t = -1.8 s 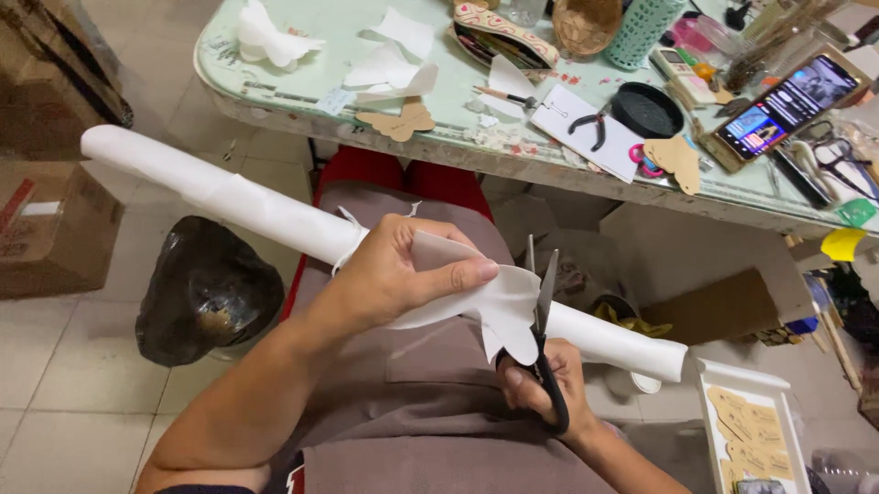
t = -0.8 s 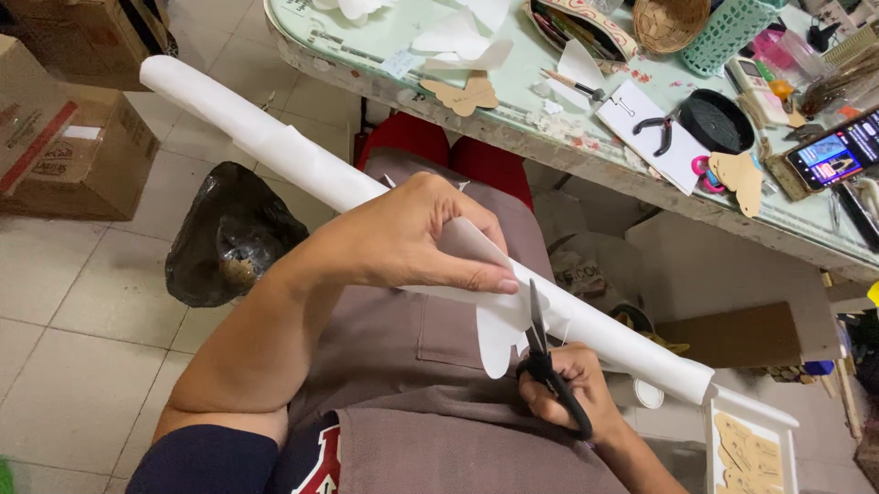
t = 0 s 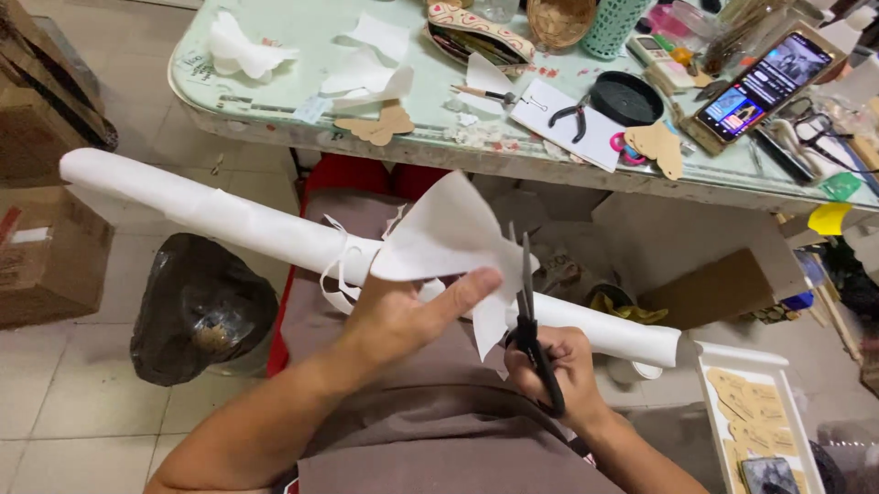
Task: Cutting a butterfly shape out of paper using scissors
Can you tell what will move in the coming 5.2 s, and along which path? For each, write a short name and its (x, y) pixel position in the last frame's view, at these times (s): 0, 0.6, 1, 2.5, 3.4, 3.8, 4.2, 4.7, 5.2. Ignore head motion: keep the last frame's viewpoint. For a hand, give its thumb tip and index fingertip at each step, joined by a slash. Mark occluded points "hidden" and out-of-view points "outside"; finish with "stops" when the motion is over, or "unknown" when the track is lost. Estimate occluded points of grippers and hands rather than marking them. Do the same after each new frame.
black-handled scissors: (527, 327) (543, 333) (544, 332) (549, 328) (531, 329) (544, 324) (538, 329) stops
white paper butterfly cutout: (460, 254) (488, 298) (488, 302) (488, 299) (455, 282) (464, 291) stops
left hand: (497, 284)/(490, 246) (526, 298)/(529, 318) (530, 300)/(540, 314) (528, 298)/(519, 333) (511, 290)/(509, 289) (523, 302)/(521, 315) (518, 299)/(524, 306) stops
right hand: (512, 358)/(526, 377) (505, 353)/(507, 380) (509, 353)/(512, 368) (511, 344)/(516, 379) (487, 352)/(499, 387) (507, 352)/(516, 376) (496, 360)/(508, 369) stops

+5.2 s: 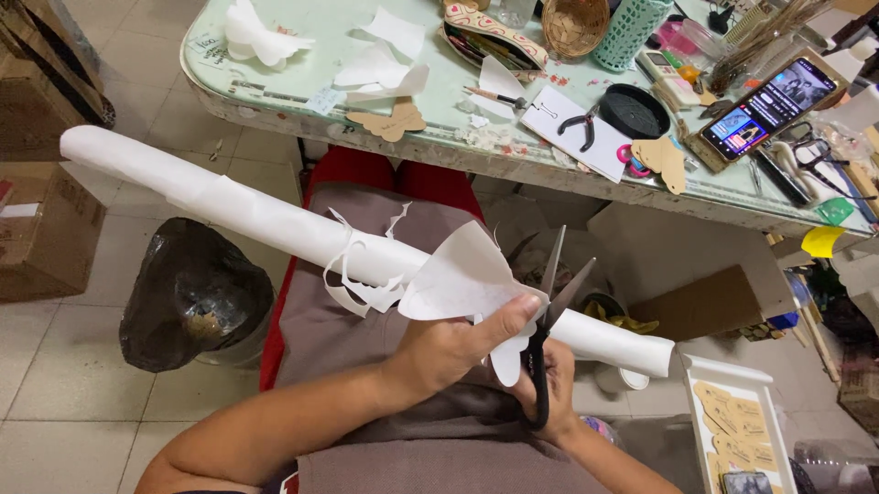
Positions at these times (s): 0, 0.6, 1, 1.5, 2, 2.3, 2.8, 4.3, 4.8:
black-handled scissors: (540, 332) (537, 334) (530, 337) (530, 336) (530, 336) (529, 336) (531, 333) (518, 337) (518, 340)
white paper butterfly cutout: (474, 288) (480, 283) (475, 277) (478, 281) (476, 281) (475, 281) (475, 283) (482, 273) (498, 284)
left hand: (532, 305)/(533, 306) (520, 312)/(520, 296) (517, 306)/(507, 285) (519, 310)/(513, 301) (522, 305)/(511, 310) (523, 302)/(520, 312) (523, 307)/(523, 306) (479, 302)/(468, 300) (488, 291)/(433, 305)

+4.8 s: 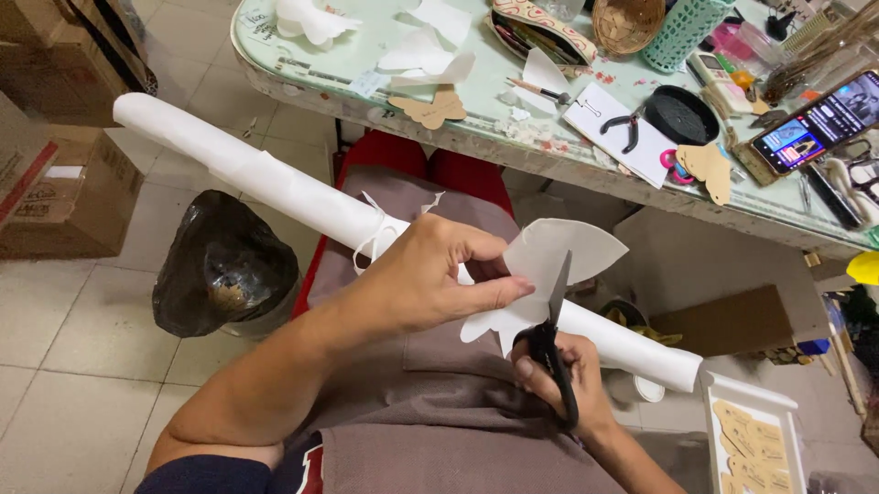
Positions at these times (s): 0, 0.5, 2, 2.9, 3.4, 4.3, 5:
black-handled scissors: (548, 338) (549, 338) (580, 343) (589, 326) (593, 320) (583, 340) (579, 329)
white paper butterfly cutout: (540, 279) (540, 280) (572, 288) (584, 304) (579, 298) (578, 294) (575, 277)
left hand: (528, 285)/(471, 294) (526, 287)/(491, 301) (564, 300)/(561, 301) (573, 317)/(571, 318) (569, 312)/(564, 315) (573, 304)/(546, 324) (559, 280)/(547, 290)
right hand: (515, 359)/(522, 374) (520, 363)/(534, 385) (534, 357)/(533, 365) (533, 357)/(531, 370) (536, 355)/(534, 370) (542, 358)/(541, 378) (545, 353)/(553, 383)

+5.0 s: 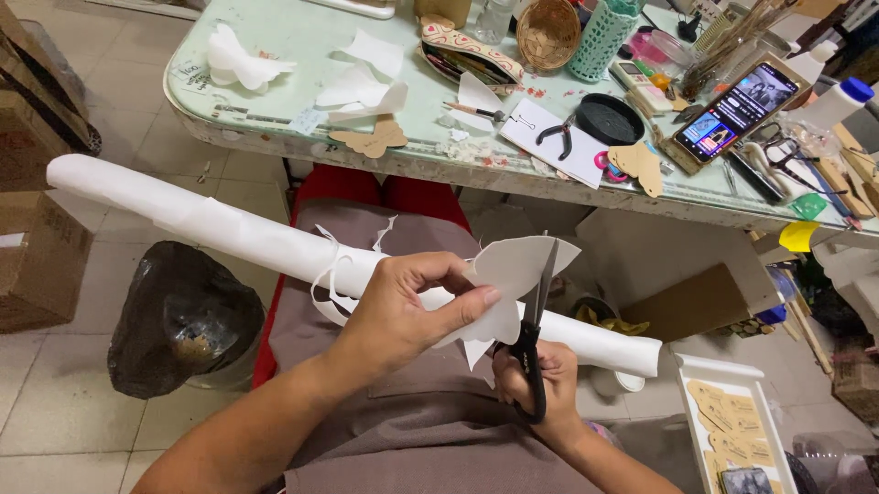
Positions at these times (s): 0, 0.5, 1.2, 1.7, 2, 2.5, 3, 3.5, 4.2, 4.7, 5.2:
black-handled scissors: (530, 335) (535, 333) (534, 328) (530, 330) (531, 328) (522, 335) (509, 340) (500, 345) stops
white paper butterfly cutout: (508, 288) (513, 294) (508, 303) (497, 297) (504, 284) (497, 284) (475, 293) (459, 297) (452, 301) (468, 305) (472, 306)
left hand: (494, 294)/(485, 304) (501, 298)/(495, 308) (498, 310)/(493, 317) (478, 300)/(468, 299) (481, 287)/(488, 275) (480, 290)/(489, 246) (457, 298)/(472, 257) (443, 303)/(461, 255) (435, 301)/(451, 269) (450, 307)/(467, 278) (457, 310)/(474, 283)
right hand: (502, 363)/(513, 391) (501, 358)/(511, 391) (505, 359)/(518, 384) (500, 359)/(513, 387) (500, 355)/(519, 389) (491, 363)/(510, 394) (481, 372)/(501, 403) (477, 377)/(496, 412) (481, 385)/(502, 408) (474, 383)/(483, 400) (474, 380)/(490, 408)

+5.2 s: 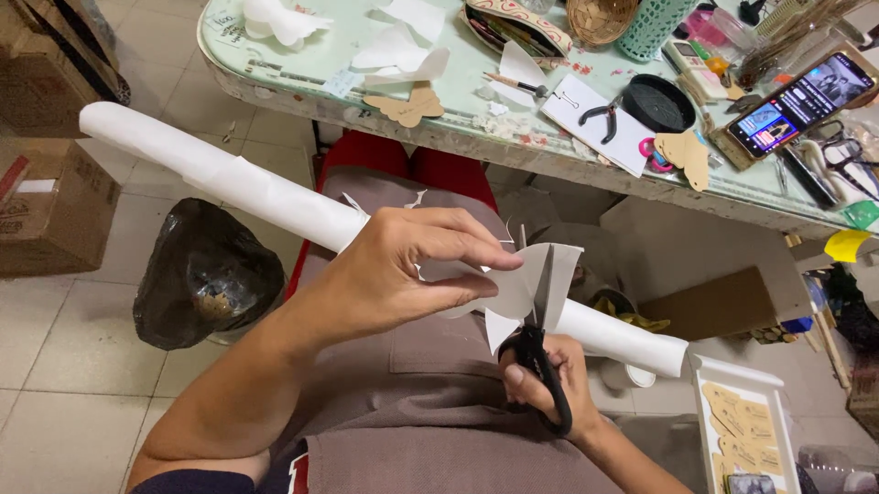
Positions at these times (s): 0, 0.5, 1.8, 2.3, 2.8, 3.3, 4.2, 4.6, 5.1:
black-handled scissors: (533, 336) (532, 335) (583, 331) (584, 327) (581, 324) (562, 327) (544, 332) stops
white paper butterfly cutout: (515, 290) (512, 290) (585, 297) (585, 302) (580, 293) (545, 290) (512, 291) (508, 292) (508, 305)
left hand: (497, 293)/(519, 265) (494, 294)/(517, 265) (563, 315)/(567, 276) (567, 323)/(565, 286) (559, 303)/(564, 269) (518, 296)/(542, 259) (486, 293)/(519, 269) (494, 283)/(523, 261) (499, 294)/(525, 274)
right hand: (501, 365)/(513, 395) (505, 368)/(520, 396) (542, 356)/(536, 371) (535, 342)/(533, 376) (544, 346)/(546, 376) (524, 351)/(536, 387) (518, 360)/(531, 380) (523, 361)/(544, 383) (516, 366)/(519, 378)

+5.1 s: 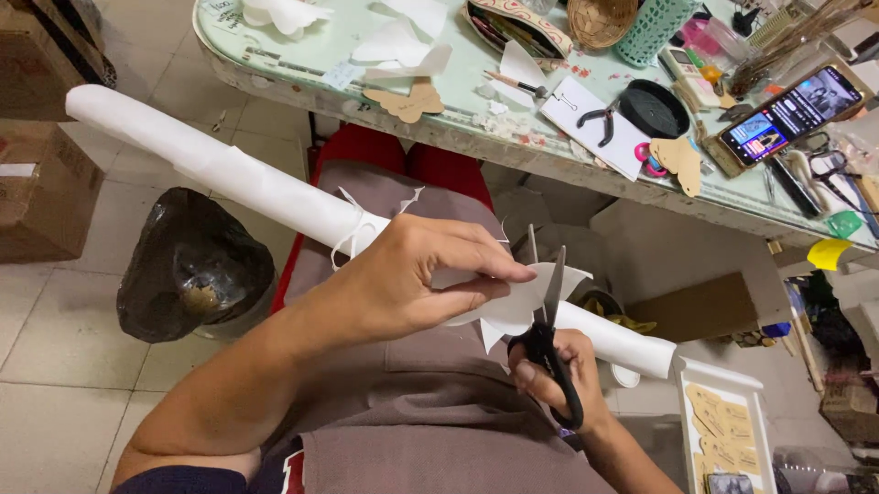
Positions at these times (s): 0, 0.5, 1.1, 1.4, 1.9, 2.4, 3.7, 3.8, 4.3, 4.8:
black-handled scissors: (543, 333) (541, 333) (558, 330) (588, 335) (588, 329) (583, 324) (561, 330) (559, 329) (549, 331) (539, 332)
white paper butterfly cutout: (514, 305) (514, 304) (533, 299) (584, 314) (585, 310) (583, 305) (538, 300) (535, 299) (523, 300) (514, 298)
left hand: (505, 293)/(532, 274) (502, 290)/(531, 273) (522, 295)/(545, 269) (566, 320)/(578, 289) (568, 317)/(579, 287) (566, 315)/(577, 283) (523, 304)/(558, 268) (521, 304)/(562, 264) (516, 304)/(560, 258) (497, 299)/(538, 267)
right hand: (515, 366)/(516, 377) (516, 368)/(529, 381) (524, 361)/(535, 382) (539, 353)/(537, 362) (542, 359)/(530, 364) (536, 345)/(531, 364) (524, 356)/(533, 383) (523, 356)/(530, 382) (516, 356)/(524, 386) (513, 360)/(524, 384)

